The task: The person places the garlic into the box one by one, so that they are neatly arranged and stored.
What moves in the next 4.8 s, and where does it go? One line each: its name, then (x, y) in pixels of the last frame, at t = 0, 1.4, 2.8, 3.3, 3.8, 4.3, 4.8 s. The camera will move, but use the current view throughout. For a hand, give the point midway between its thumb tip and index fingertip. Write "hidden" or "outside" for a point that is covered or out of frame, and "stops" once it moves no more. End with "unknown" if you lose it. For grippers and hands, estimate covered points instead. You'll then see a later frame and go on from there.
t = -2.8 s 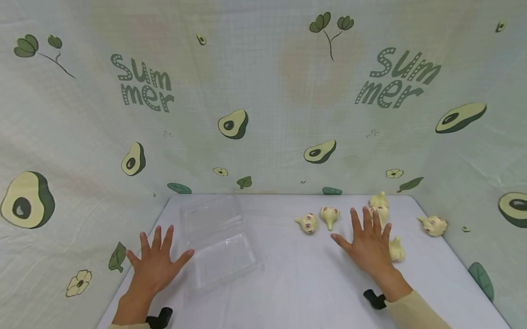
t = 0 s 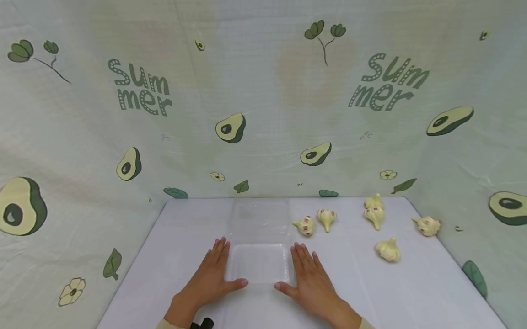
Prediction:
left hand: (237, 265) (224, 250) stops
right hand: (287, 269) (288, 266) (292, 258) (308, 226) (307, 222) (306, 225) (311, 227)

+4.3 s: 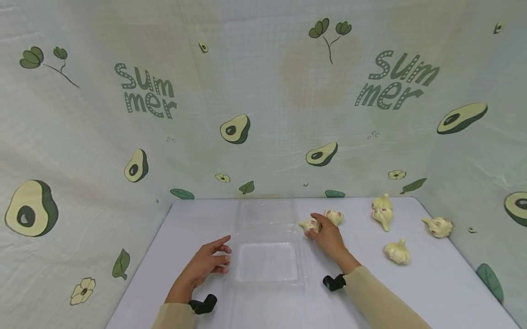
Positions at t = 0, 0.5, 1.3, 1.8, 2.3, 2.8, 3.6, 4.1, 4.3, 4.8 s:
garlic bulb: (311, 226) (314, 224) (312, 225) (300, 232) (281, 236) (264, 242) (254, 249) (251, 251) stops
right hand: (313, 226) (317, 229) (313, 227) (301, 229) (281, 234) (263, 240) (254, 247) (252, 249) stops

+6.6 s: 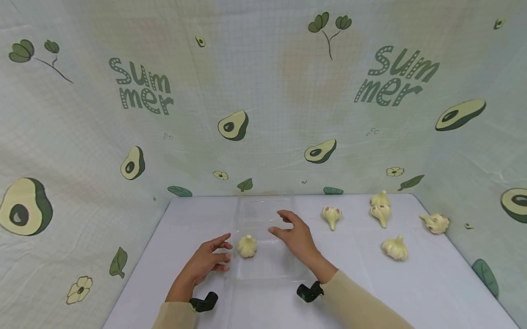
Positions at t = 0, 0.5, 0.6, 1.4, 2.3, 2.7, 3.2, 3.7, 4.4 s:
right hand: (274, 223) (299, 212) (309, 209) (335, 211) (334, 215) (333, 215) (332, 215) (330, 212) (325, 217)

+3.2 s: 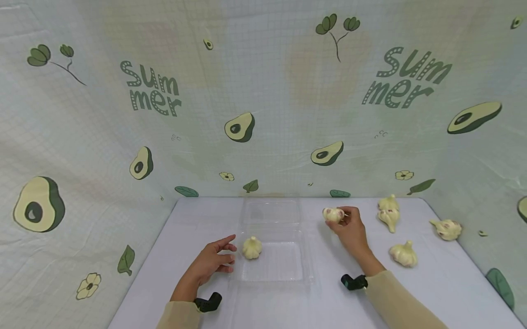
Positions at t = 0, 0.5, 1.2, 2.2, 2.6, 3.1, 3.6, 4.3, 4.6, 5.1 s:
garlic bulb: (333, 216) (332, 216) (328, 220) (311, 225) (298, 227) (287, 231) (280, 237) (273, 243) (271, 246) (271, 247)
right hand: (339, 218) (336, 215) (331, 221) (316, 225) (303, 227) (291, 232) (281, 234) (274, 242) stops

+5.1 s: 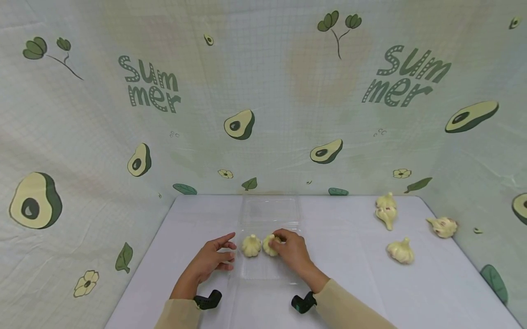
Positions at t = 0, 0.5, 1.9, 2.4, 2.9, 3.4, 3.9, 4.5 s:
right hand: (272, 243) (272, 244) (272, 243) (273, 242) (277, 234) (303, 223) (342, 223) (403, 233)

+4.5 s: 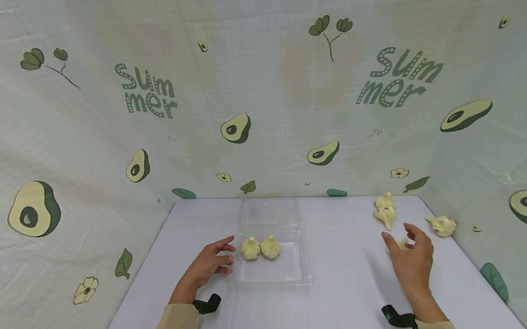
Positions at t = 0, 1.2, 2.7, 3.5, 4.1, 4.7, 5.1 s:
garlic bulb: (403, 246) (400, 250) (342, 233) (313, 230) (298, 233) (290, 238) (289, 242)
right hand: (400, 233) (407, 246) (350, 231) (320, 226) (302, 229) (293, 236) (291, 239)

